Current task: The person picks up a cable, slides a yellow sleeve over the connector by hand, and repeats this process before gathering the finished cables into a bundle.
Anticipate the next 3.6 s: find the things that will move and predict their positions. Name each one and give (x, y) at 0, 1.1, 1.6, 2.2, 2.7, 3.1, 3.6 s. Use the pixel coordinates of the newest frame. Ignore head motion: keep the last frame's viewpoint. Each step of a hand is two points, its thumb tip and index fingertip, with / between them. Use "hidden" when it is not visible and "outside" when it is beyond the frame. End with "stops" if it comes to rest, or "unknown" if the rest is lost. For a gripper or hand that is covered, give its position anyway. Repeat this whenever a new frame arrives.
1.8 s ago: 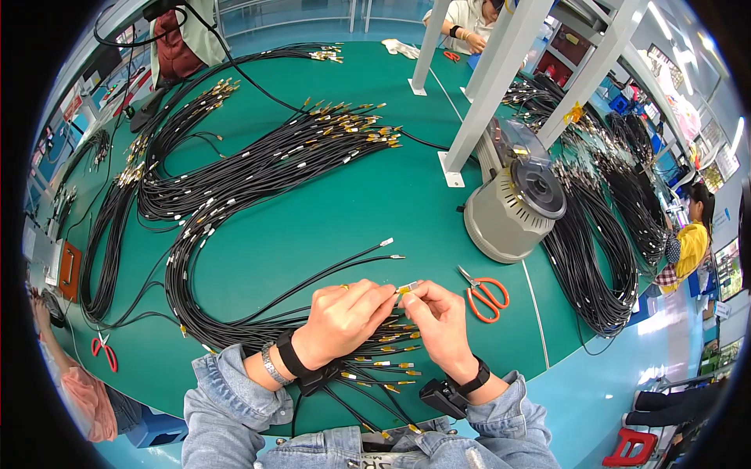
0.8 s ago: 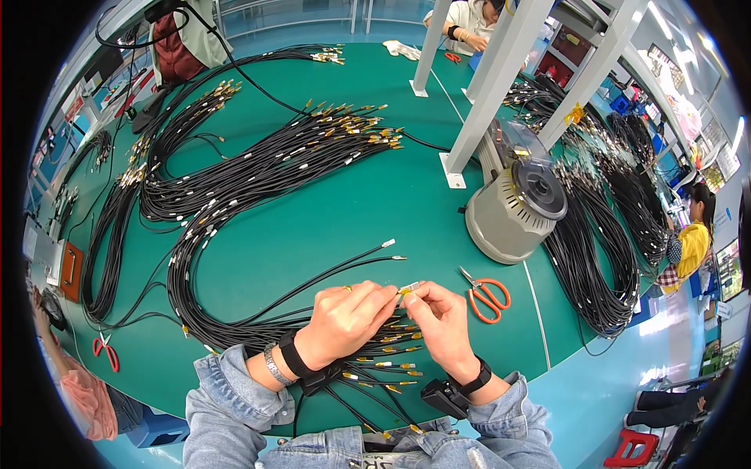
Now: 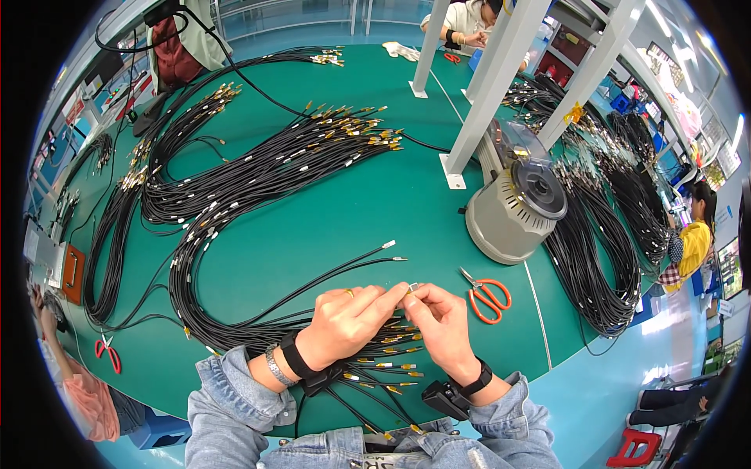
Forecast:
black cable with connector: (410, 288) (398, 290) (390, 284) (394, 290) (392, 290) (392, 293) (395, 298)
left hand: (388, 303)/(401, 286) (390, 294)/(397, 283) (385, 290)/(389, 277) (387, 291)/(381, 294) (389, 292)/(386, 297) (386, 289)/(389, 306) (392, 294)/(391, 319)
right hand: (405, 300)/(401, 305) (400, 299)/(393, 294) (400, 296)/(397, 286) (401, 298)/(398, 298) stops

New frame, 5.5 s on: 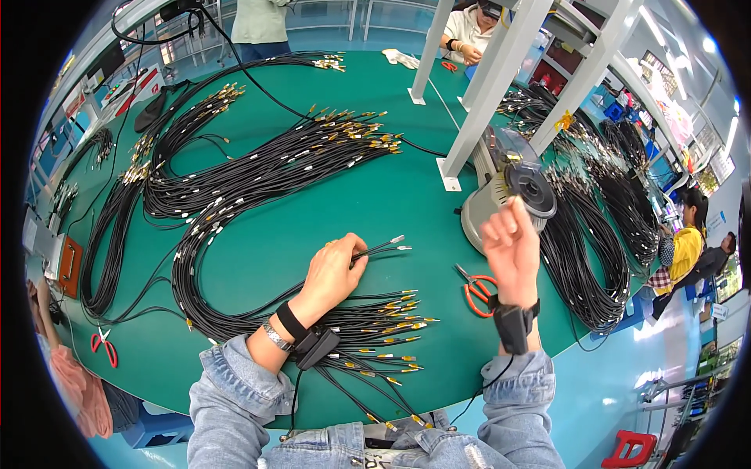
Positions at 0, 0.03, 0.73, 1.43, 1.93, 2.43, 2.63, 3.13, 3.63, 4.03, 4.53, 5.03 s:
black cable with connector: (385, 250) (384, 250) (394, 273) (407, 281) (407, 282) (416, 278) (416, 278) (417, 280) (408, 281) (404, 278) (401, 278) (406, 281)
yellow tape sleeve: (512, 200) (501, 207) (411, 283) (412, 287) (411, 286) (414, 284) (413, 284) (415, 285) (413, 281) stops
left hand: (361, 262)/(361, 249) (362, 264)/(362, 250) (390, 281)/(394, 273) (395, 286)/(399, 281) unknown
right hand: (518, 204)/(509, 206) (512, 208)/(502, 210) (410, 288)/(403, 293) (412, 289)/(407, 293) (413, 289)/(407, 294) (414, 288)/(407, 293) (414, 290)/(406, 292) (419, 290)/(409, 294) (413, 289)/(408, 294) (421, 288)/(410, 286) stops

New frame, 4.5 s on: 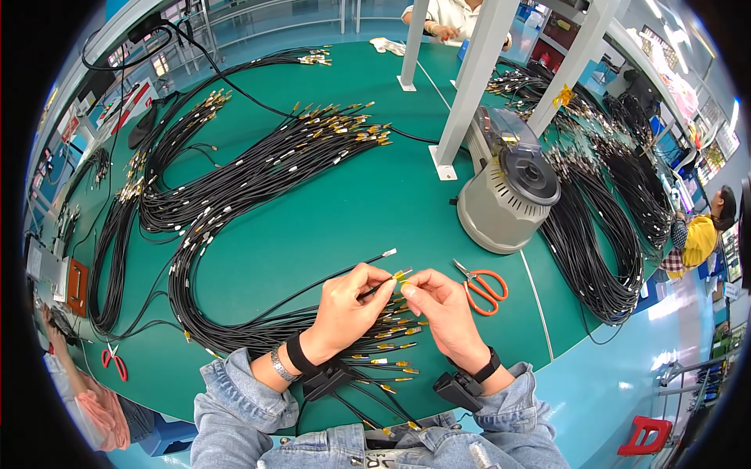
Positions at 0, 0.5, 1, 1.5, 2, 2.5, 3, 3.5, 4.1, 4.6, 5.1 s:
black cable with connector: (391, 279) (397, 282) (398, 284) (387, 287) (386, 290) (384, 309) (388, 322) hidden hidden hidden hidden
black cable with connector: (374, 258) (374, 258) (374, 258) (374, 258) (374, 258) (374, 258) (374, 258) (374, 256) (379, 252) (399, 275) (399, 286)
yellow tape sleeve: (400, 277) (402, 280) (402, 283) (390, 287) (390, 289) (388, 309) (392, 323) hidden hidden hidden hidden
yellow tape sleeve: hidden hidden hidden hidden hidden hidden hidden (503, 176) (475, 183) (404, 297) (407, 302)
left hand: (393, 284)/(386, 280) (392, 287)/(388, 288) (390, 286)/(387, 294) (381, 285)/(379, 302) (381, 284)/(377, 302) (380, 297)/(376, 321) (387, 312)/(380, 335) (365, 267)/(363, 253) (372, 263)/(368, 252) (390, 284)/(394, 278) (394, 292)/(398, 284)

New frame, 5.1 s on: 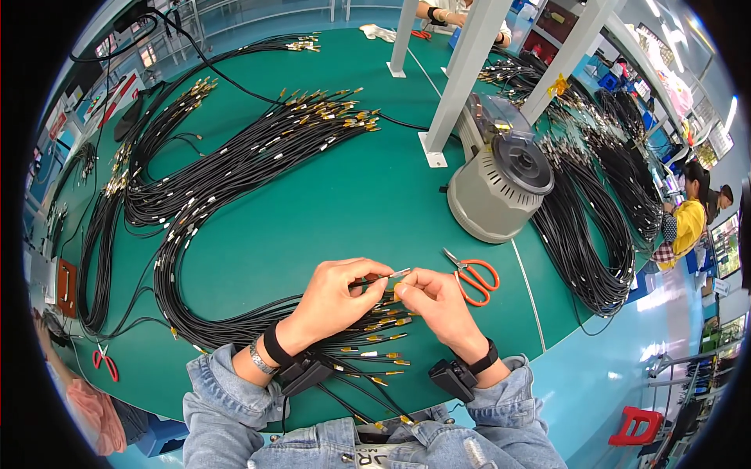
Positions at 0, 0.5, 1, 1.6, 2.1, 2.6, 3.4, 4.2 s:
black cable with connector: (388, 277) (393, 282) (392, 283) (393, 285) (408, 280) (395, 268) (398, 272) (393, 275)

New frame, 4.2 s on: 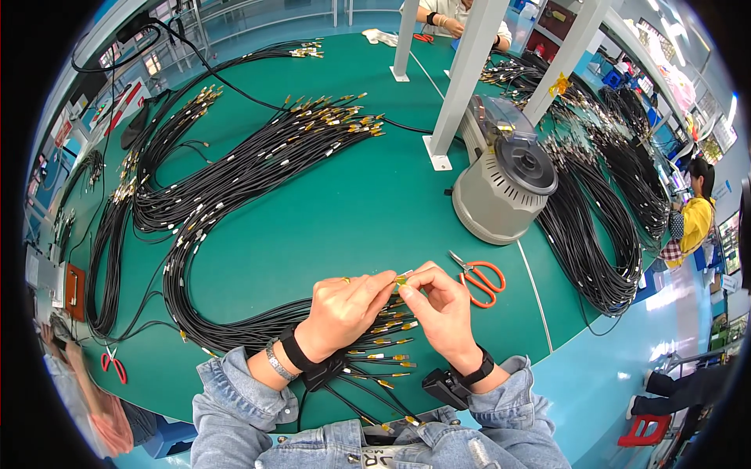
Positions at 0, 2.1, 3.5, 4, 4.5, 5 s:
black cable with connector: (399, 278) (408, 273) (373, 273) (320, 304) (270, 326) (264, 339)
yellow tape sleeve: (401, 281) hidden (381, 276) (325, 301) (274, 323) (267, 337)
left hand: (387, 285)/(391, 275) (387, 288)/(394, 275) (366, 282)/(374, 270) (309, 311)/(321, 303) (257, 329)/(276, 334) (250, 342)/(269, 349)
right hand: (400, 293)/(403, 290) (401, 290)/(405, 290) (395, 288)/(387, 274) (330, 317)/(330, 311) (280, 333)/(280, 331) (271, 347)/(272, 340)

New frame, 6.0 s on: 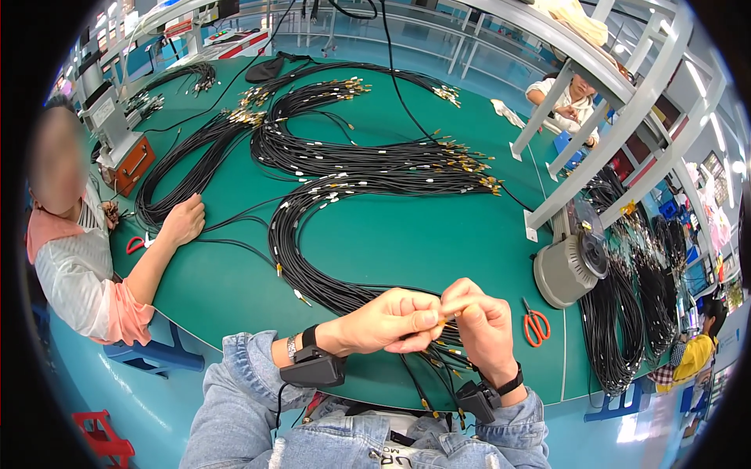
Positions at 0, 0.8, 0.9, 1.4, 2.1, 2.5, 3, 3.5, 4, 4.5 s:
black cable with connector: (444, 317) (496, 332) (505, 318) (510, 311) hidden hidden hidden hidden hidden hidden
left hand: (437, 315)/(434, 336) (494, 332)/(487, 332) (503, 319)/(494, 323) (510, 311)/(499, 319) (368, 333)/(387, 289) (376, 292)/(374, 275) (377, 281)/(372, 275) (389, 329)/(407, 295) (407, 338)/(424, 304) (412, 345)/(435, 308)
right hand: (454, 312)/(443, 310) (502, 334)/(504, 326) (510, 323)/(511, 317) (514, 316)/(517, 311) (440, 407)/(439, 388) (481, 347)/(479, 330) (466, 316)/(466, 295) (465, 353)/(463, 322) (480, 321)/(481, 292) (482, 323)/(480, 296)

